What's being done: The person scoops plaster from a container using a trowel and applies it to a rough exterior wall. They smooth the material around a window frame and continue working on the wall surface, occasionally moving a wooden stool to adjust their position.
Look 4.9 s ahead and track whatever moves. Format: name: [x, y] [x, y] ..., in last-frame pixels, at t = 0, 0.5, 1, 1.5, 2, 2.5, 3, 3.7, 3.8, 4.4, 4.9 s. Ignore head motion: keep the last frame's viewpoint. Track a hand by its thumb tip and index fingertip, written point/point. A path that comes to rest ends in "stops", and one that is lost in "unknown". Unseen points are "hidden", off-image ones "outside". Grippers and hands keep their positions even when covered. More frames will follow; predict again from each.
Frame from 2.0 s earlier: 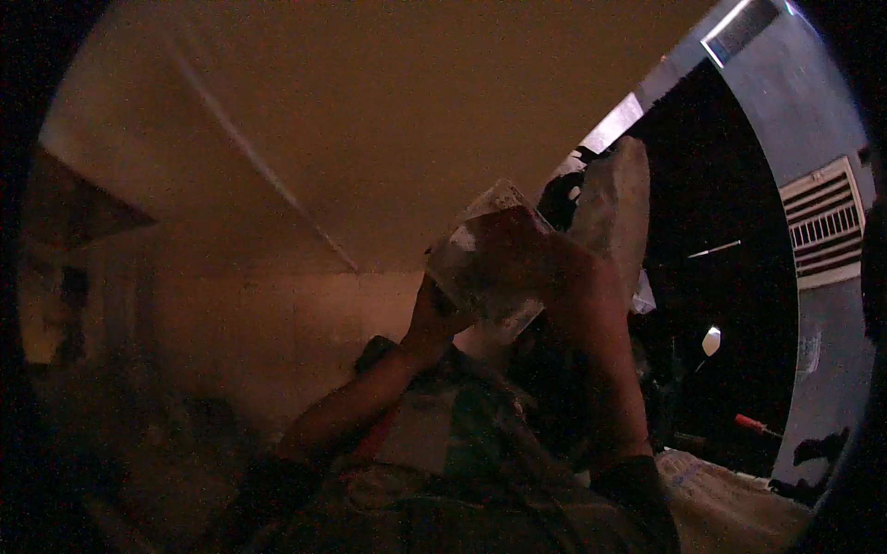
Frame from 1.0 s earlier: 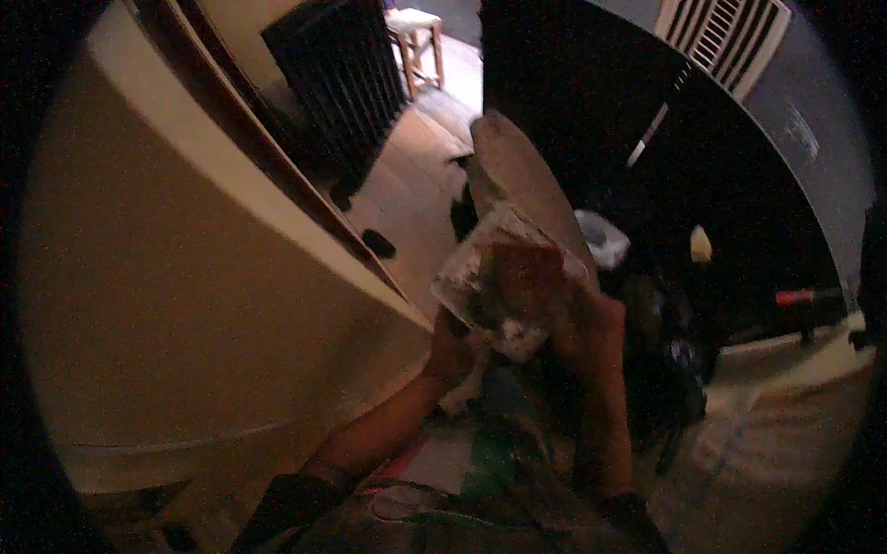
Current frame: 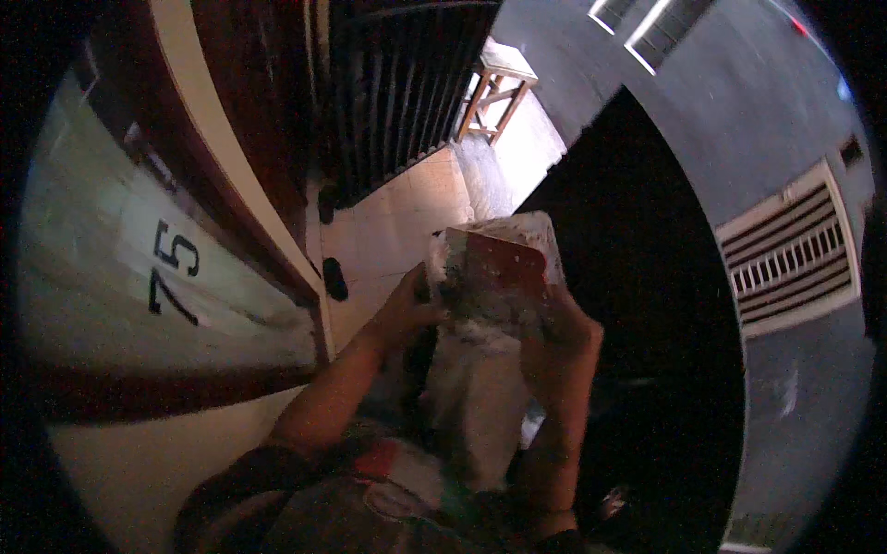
clear plastic plaster container: [496, 274] [372, 206] [407, 186] [452, 142] [467, 74] [514, 63] [547, 68] [573, 62] [575, 61] [594, 72] [603, 68]
red plastic scraper: [496, 277] [398, 150] [413, 180] [443, 129] [447, 56] [526, 49] [553, 51] [578, 49] [585, 50] [600, 59] [607, 59]
left hand: [450, 310]/[453, 261] [360, 225]/[350, 203] [386, 218]/[378, 192] [426, 161]/[415, 147] [455, 89]/[443, 79] [506, 64]/[498, 60] [541, 68]/[535, 65] [565, 58]/[564, 61] [567, 57]/[566, 60] [588, 70]/[584, 69] [602, 69]/[594, 66]
right hand: [530, 317]/[537, 290] [428, 164]/[425, 154] [442, 201]/[431, 173] [471, 141]/[473, 135] [462, 63]/[460, 56] [536, 55]/[539, 51] [562, 56]/[563, 55] [586, 52]/[588, 52] [592, 53]/[594, 52] [608, 63]/[608, 61] [613, 63]/[613, 62]

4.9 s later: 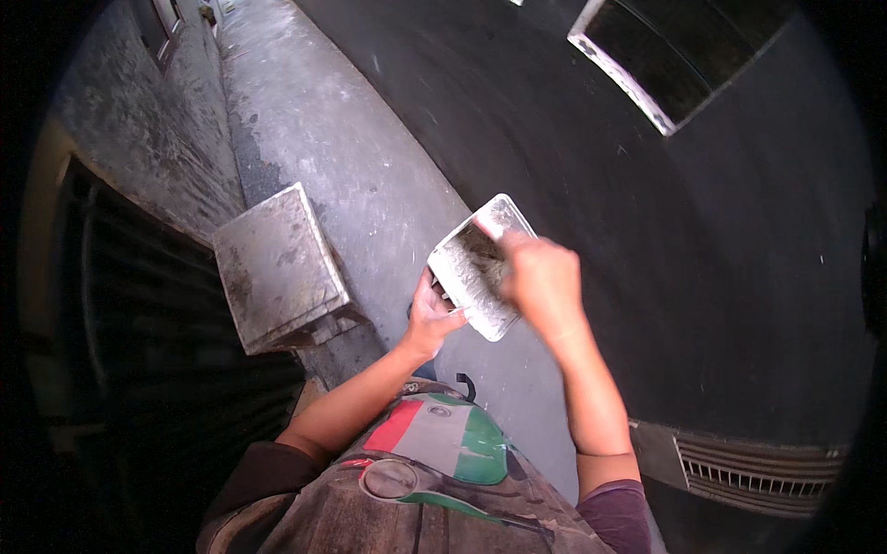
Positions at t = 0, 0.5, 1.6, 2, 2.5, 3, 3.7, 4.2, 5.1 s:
clear plastic plaster container: [482, 267] [445, 143] [331, 45] [292, 27] [268, 16] [254, 10] [225, 20] [221, 19] [221, 14]
red plastic scraper: [485, 247] [449, 106] [321, 28] [286, 6] [260, 5] outside [224, 9] [213, 9] [214, 6]
left hand: [471, 312]/[451, 257] [434, 165]/[413, 143] [340, 49]/[316, 57] [299, 30]/[277, 41] [275, 15]/[257, 28] [262, 8]/[247, 21] [229, 21]/[215, 34] [218, 22]/[210, 33] [215, 16]/[208, 28]
right hand: [516, 261]/[515, 252] [472, 104]/[470, 97] [339, 20]/[331, 18] outside outside outside [231, 4]/[228, 5] [222, 2]/[217, 4] [215, 1]/[210, 7]

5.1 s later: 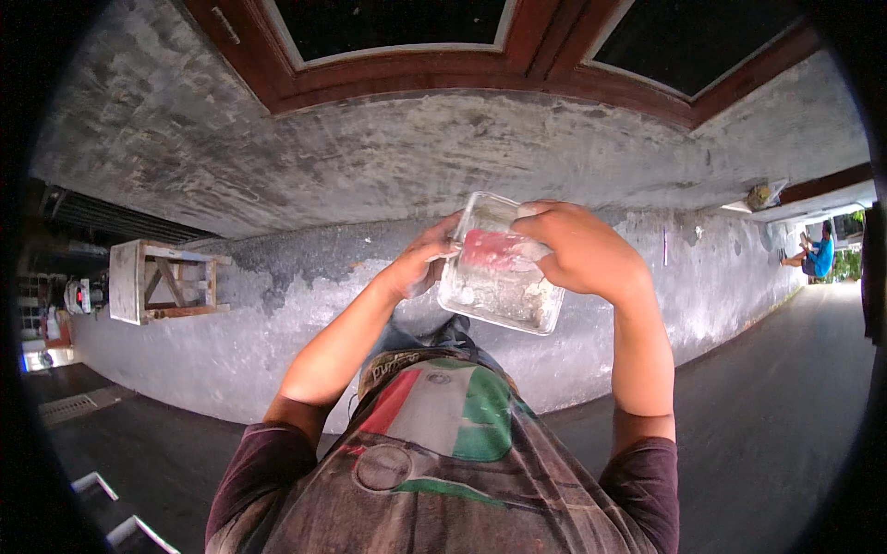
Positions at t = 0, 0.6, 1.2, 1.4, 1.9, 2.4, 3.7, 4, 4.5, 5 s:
clear plastic plaster container: [502, 270] [463, 227] [439, 218] [442, 212] [437, 193] [440, 228] [449, 224] [446, 225] [457, 216] [450, 209]
red plastic scraper: [496, 252] [482, 195] [436, 209] [439, 194] [404, 223] [438, 219] [458, 189] [481, 200] [456, 200] [447, 209]
left hand: [457, 251]/[474, 217] [437, 256]/[406, 210] [436, 262]/[383, 213] [439, 261]/[386, 207] [419, 246]/[380, 199] [408, 257]/[391, 196] [393, 247]/[395, 188] [392, 250]/[395, 192] [425, 253]/[399, 191] [426, 247]/[389, 187]
right hand: [549, 254]/[519, 229] [514, 237]/[502, 208] [474, 238]/[461, 204] [467, 228]/[455, 192] [445, 241]/[427, 208] [485, 231]/[462, 197] [510, 218]/[502, 173] [536, 235]/[518, 188] [506, 237]/[487, 206] [483, 236]/[463, 205]

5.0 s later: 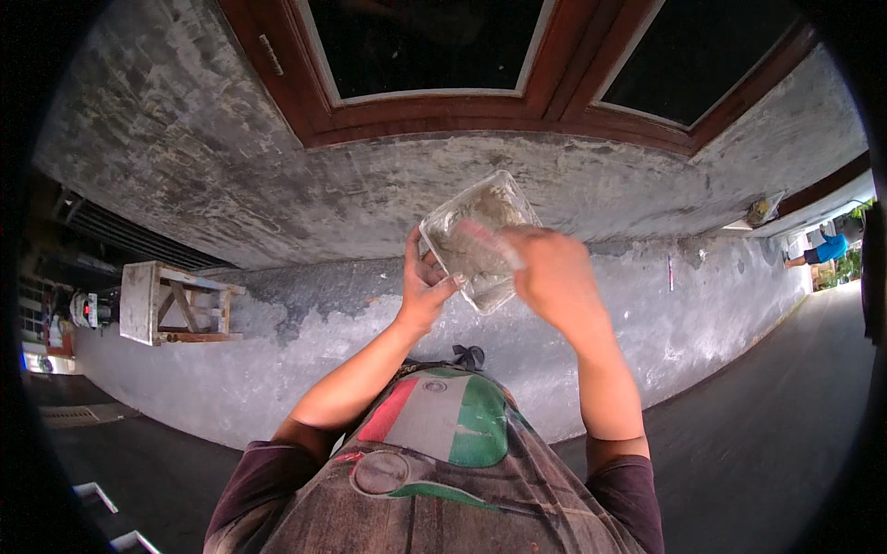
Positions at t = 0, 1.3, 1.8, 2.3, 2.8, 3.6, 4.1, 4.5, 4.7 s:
clear plastic plaster container: [484, 242] [496, 237] [499, 223] [501, 258] [492, 259] [481, 255] [498, 258] [468, 253] [473, 266]
red plastic scraper: [488, 242] [497, 220] [478, 243] [504, 228] [487, 280] [478, 268] [497, 225] [477, 257] [474, 240]
left hand: [464, 277]/[426, 222] [471, 263]/[460, 214] [469, 261]/[468, 217] [462, 269]/[468, 231] [448, 268]/[455, 238] [438, 264]/[446, 235] [449, 259]/[451, 224] [431, 278]/[413, 241] [433, 289]/[412, 246]
right hand: [520, 265]/[501, 238] [527, 243]/[506, 217] [525, 252]/[501, 232] [532, 253]/[509, 236] [536, 274]/[508, 257] [527, 272]/[500, 250] [544, 237]/[512, 219] [531, 257]/[503, 233] [521, 250]/[498, 222]

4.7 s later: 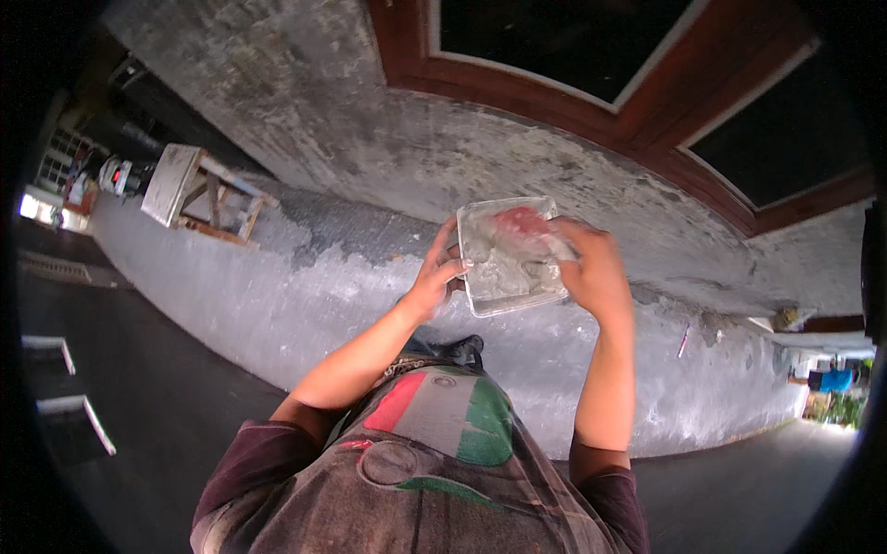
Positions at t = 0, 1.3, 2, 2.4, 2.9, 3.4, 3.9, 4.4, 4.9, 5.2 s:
clear plastic plaster container: [511, 258] [228, 215] [218, 153] [208, 154] [194, 154] [193, 158] [194, 148] [190, 149] [194, 151] [198, 148]
red plastic scraper: [524, 231] [244, 199] [217, 146] [208, 140] [205, 142] [209, 151] [193, 148] [187, 139] [185, 147] [185, 138]
left hand: [465, 265]/[458, 217] [224, 241]/[206, 221] [215, 176]/[201, 164] [200, 172]/[197, 157] [184, 171]/[189, 148] [183, 172]/[189, 149] [180, 166]/[190, 147] [178, 167]/[185, 148] [177, 170]/[191, 151] [179, 164]/[193, 149]
right hand: [566, 258]/[554, 223] [247, 213]/[248, 196] [222, 148]/[226, 145] [209, 149]/[214, 144] [204, 143]/[209, 138] [212, 144]/[215, 140] [195, 144]/[199, 133] [183, 154]/[188, 141] [182, 158]/[187, 146] [184, 157]/[191, 138]

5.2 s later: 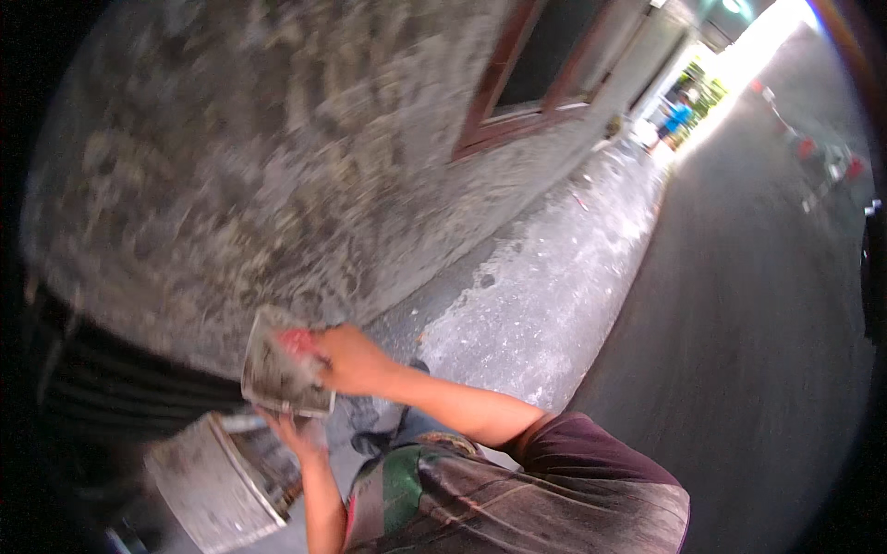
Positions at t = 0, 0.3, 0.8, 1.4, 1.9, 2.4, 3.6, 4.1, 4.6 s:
clear plastic plaster container: [286, 366] [291, 350] [297, 338] [305, 347] [331, 358] [361, 342] [441, 322] [426, 293] [418, 296]
red plastic scraper: [297, 346] [299, 324] [309, 294] [302, 314] [306, 349] [337, 336] [432, 304] [426, 315] [439, 331]
left hand: [290, 404]/[260, 383] [280, 391]/[256, 364] [274, 378]/[262, 350] [304, 383]/[259, 367] [322, 388]/[280, 366] [355, 373]/[307, 353] [429, 351]/[383, 320] [432, 338]/[375, 318] [434, 337]/[372, 330]
right hand: [329, 365]/[309, 338] [325, 348]/[322, 331] [333, 323]/[330, 305] [334, 339]/[324, 321] [331, 362]/[327, 350] [356, 347]/[351, 337] [458, 294]/[443, 298] [457, 307]/[437, 307] [461, 315]/[442, 314]

